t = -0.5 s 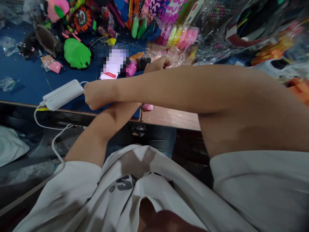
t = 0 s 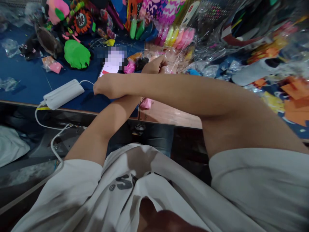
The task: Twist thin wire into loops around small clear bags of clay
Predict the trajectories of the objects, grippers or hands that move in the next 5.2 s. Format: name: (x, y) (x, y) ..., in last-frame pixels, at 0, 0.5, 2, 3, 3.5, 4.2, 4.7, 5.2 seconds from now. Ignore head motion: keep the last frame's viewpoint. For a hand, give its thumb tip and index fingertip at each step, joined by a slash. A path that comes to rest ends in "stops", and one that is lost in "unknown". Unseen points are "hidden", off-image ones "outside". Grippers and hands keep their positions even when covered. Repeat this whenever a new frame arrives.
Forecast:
looped thin wire frame: (169, 58) (163, 59) (85, 32) (83, 30) (83, 29) (83, 31) stops
left hand: (158, 70)/(166, 68) (165, 62)/(161, 60) (80, 43)/(80, 37) (79, 40)/(78, 34) (81, 39)/(78, 35) (77, 42)/(78, 37) (81, 43)/(79, 37) (81, 35)/(78, 36)

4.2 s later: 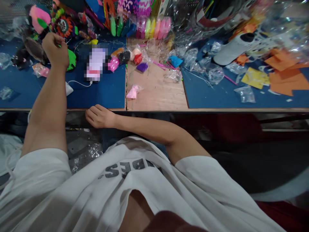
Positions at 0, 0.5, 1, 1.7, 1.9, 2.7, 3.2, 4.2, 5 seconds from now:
looped thin wire frame: (67, 39) (68, 41) (68, 40) (69, 39) (68, 39) (71, 35) (138, 40) (133, 42) (138, 43)
short thin wire piece: hidden hidden hidden (86, 109) (83, 103) (112, 73) (146, 58) (147, 60) (144, 62)
left hand: (63, 49)/(62, 45) (67, 50)/(64, 45) (66, 43)/(63, 44) (62, 48)/(63, 42) (61, 47)/(62, 42) (67, 43)/(65, 35) (132, 40)/(132, 35) (127, 53)/(128, 40) (131, 56)/(135, 45)
right hand: (87, 117)/(88, 117) (89, 117)/(91, 117) (95, 116)/(92, 115) (92, 115)/(89, 112) (90, 113)/(90, 114) (119, 81)/(116, 77) (143, 58)/(146, 58) (148, 61)/(148, 63) (146, 64)/(146, 66)

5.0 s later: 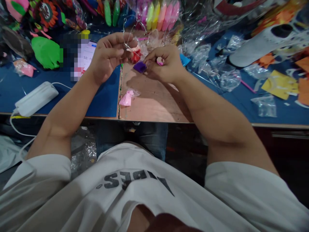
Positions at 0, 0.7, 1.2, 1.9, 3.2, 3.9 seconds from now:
looped thin wire frame: (132, 37) (136, 40) (135, 39) (134, 42) (138, 52) (132, 35)
short thin wire piece: (141, 61) (138, 58) (135, 58) hidden hidden hidden
left hand: (123, 54)/(130, 40) (137, 56)/(136, 48) (139, 55)/(134, 50) (138, 52)/(134, 48) (142, 67)/(140, 68) (119, 42)/(124, 37)
right hand: (144, 63)/(144, 65) (139, 62)/(137, 68) (140, 67)/(136, 71) unknown

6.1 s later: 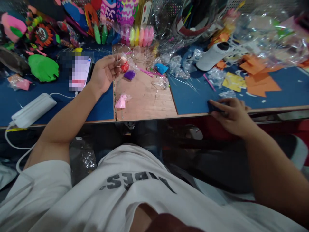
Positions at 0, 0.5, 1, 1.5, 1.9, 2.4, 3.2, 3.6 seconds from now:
short thin wire piece: (208, 103) (210, 109) (204, 87) (130, 51) (131, 56) (128, 59) hidden hidden
left hand: (115, 57)/(117, 58) (115, 57)/(118, 61) (122, 63)/(120, 64) (127, 68)/(123, 67) (122, 66)/(113, 52) (123, 61)/(117, 58) (123, 65)/(118, 50) (121, 69)/(124, 57)
right hand: (211, 110)/(205, 102) (215, 112)/(204, 106) (209, 87)/(199, 90) (129, 49)/(129, 59) (134, 50)/(128, 60) (130, 59)/(124, 62) (130, 64)/(128, 66) (127, 68)/(126, 68)

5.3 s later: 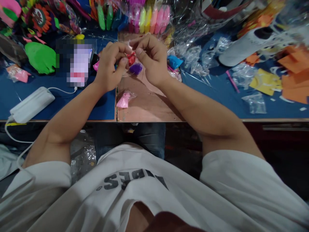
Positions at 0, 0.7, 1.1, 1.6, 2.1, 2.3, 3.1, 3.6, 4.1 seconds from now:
looped thin wire frame: (134, 55) (133, 58) (135, 57) (135, 61) (135, 64) (135, 64) (133, 61) (134, 58) (134, 55)
left hand: (130, 61)/(127, 55) (129, 62)/(126, 56) (127, 60)/(125, 56) (124, 64)/(126, 59) (126, 65)/(132, 61) (126, 65)/(134, 58) (128, 53)/(125, 58) (132, 55)/(128, 63) (130, 61)/(129, 64)
right hand: (134, 50)/(137, 58) (139, 41)/(144, 51) (142, 52)/(149, 53) (140, 67)/(140, 62) (128, 56)/(138, 68) (128, 56)/(139, 68) (128, 59)/(136, 66) (126, 67)/(142, 68) (132, 74)/(142, 64)

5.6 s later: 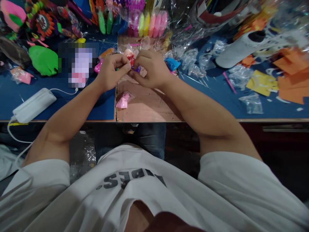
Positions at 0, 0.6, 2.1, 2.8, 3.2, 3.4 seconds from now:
looped thin wire frame: (134, 61) (133, 57) (134, 60) (133, 64) (133, 56) (132, 55)
left hand: (135, 67)/(128, 69) (130, 57)/(125, 66) (136, 70)/(129, 73) (135, 72)/(129, 75) (132, 65)/(126, 68) (128, 58)/(124, 65)
right hand: (129, 73)/(132, 73) (130, 67)/(135, 64) (132, 63)/(129, 63) (129, 70)/(130, 73) (138, 55)/(132, 57) (135, 59)/(129, 42)

